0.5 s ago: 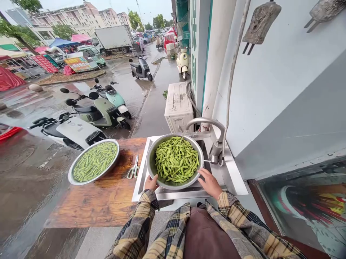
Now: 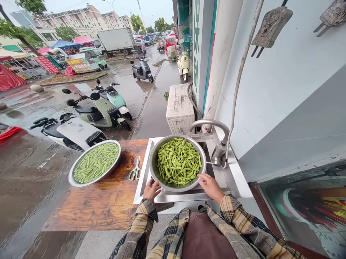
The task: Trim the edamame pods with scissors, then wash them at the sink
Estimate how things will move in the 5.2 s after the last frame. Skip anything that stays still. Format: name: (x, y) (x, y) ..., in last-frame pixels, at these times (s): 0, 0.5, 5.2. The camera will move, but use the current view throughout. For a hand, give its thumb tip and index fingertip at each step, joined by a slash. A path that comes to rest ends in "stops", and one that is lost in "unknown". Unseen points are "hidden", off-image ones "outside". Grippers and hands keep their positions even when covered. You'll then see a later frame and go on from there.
right hand: (200, 181)/(196, 176) (205, 191)/(201, 186) (207, 181)/(204, 179)

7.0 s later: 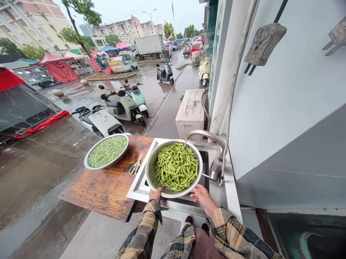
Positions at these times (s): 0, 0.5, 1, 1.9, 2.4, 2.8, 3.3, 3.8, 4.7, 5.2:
right hand: (192, 187)/(192, 187) (191, 190)/(188, 189) (194, 204)/(189, 188) (183, 174)/(183, 165) (178, 188)/(174, 176) (172, 168)/(177, 156) (176, 159)/(181, 152) (178, 156)/(181, 151) (174, 166)/(178, 157) (174, 159)/(178, 154)

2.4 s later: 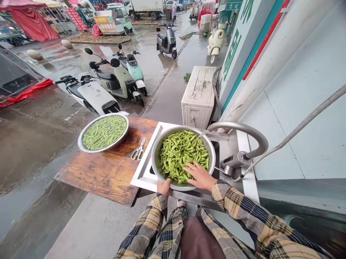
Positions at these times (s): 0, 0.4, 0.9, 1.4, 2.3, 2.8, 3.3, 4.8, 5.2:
left hand: (171, 177)/(167, 170) (170, 177)/(167, 172) (169, 179)/(166, 175) (169, 179)/(167, 175) (168, 178)/(166, 175) (168, 177)/(165, 173) (168, 177)/(166, 174) (176, 138)/(171, 132) (191, 155)/(196, 151)
right hand: (189, 180)/(183, 166) (181, 157)/(186, 144) (185, 147)/(190, 139) (186, 144)/(190, 138) (183, 155)/(187, 146) (183, 148)/(187, 142) (185, 147)/(187, 140) (199, 168)/(198, 166) (198, 168)/(198, 166)

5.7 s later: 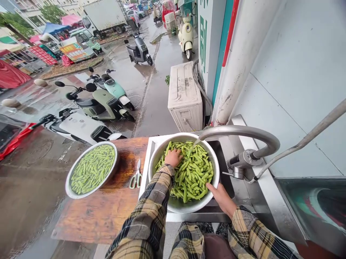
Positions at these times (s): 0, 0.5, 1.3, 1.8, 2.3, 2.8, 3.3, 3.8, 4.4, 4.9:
steel basin of edamame pods: (184, 172) (186, 167) (189, 167) (190, 167) (187, 168) (184, 184) (189, 193) (190, 213) stops
curved steel faucet spout: (247, 131) (247, 131) (247, 131) (247, 131) (247, 131) (247, 131) (247, 131) (247, 131) (236, 127) (260, 184)
left hand: (183, 157)/(182, 151) (196, 166)/(196, 156) (191, 156)/(186, 152) (160, 175)/(157, 175) (165, 181)/(160, 174) unknown
right hand: (206, 183)/(205, 179) (207, 180)/(207, 177) (210, 184)/(210, 181) (211, 185)/(210, 180) (211, 184)/(210, 177) (216, 196)/(215, 190) (223, 199)/(219, 190) (226, 217)/(221, 207) (219, 169)/(221, 145) (221, 202)/(208, 183)

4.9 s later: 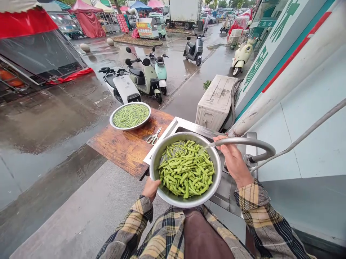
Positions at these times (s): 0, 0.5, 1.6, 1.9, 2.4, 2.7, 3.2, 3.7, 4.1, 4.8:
curved steel faucet spout: (249, 142) (247, 134) stops
right hand: (222, 146)/(218, 139) (219, 141)/(220, 130) (219, 140)/(221, 129) stops

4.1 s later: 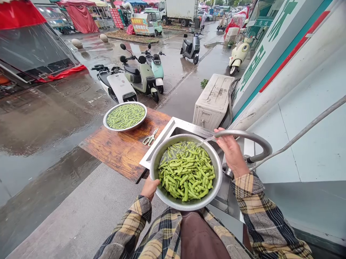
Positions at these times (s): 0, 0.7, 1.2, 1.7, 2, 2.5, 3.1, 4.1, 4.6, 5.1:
left hand: (160, 182)/(160, 172) (158, 182)/(157, 172) (157, 182)/(156, 172) (157, 181)/(156, 173) (157, 181)/(156, 173) (157, 180)/(156, 172) (158, 180)/(156, 172) (157, 184)/(154, 177) stops
right hand: (219, 141)/(219, 129) (219, 141)/(220, 130) (218, 141)/(219, 130) (218, 141)/(219, 130) (218, 141)/(219, 129) (219, 140)/(219, 128) (220, 138)/(220, 127) (215, 156)/(212, 161) (219, 157)/(218, 164) (220, 158)/(220, 167)

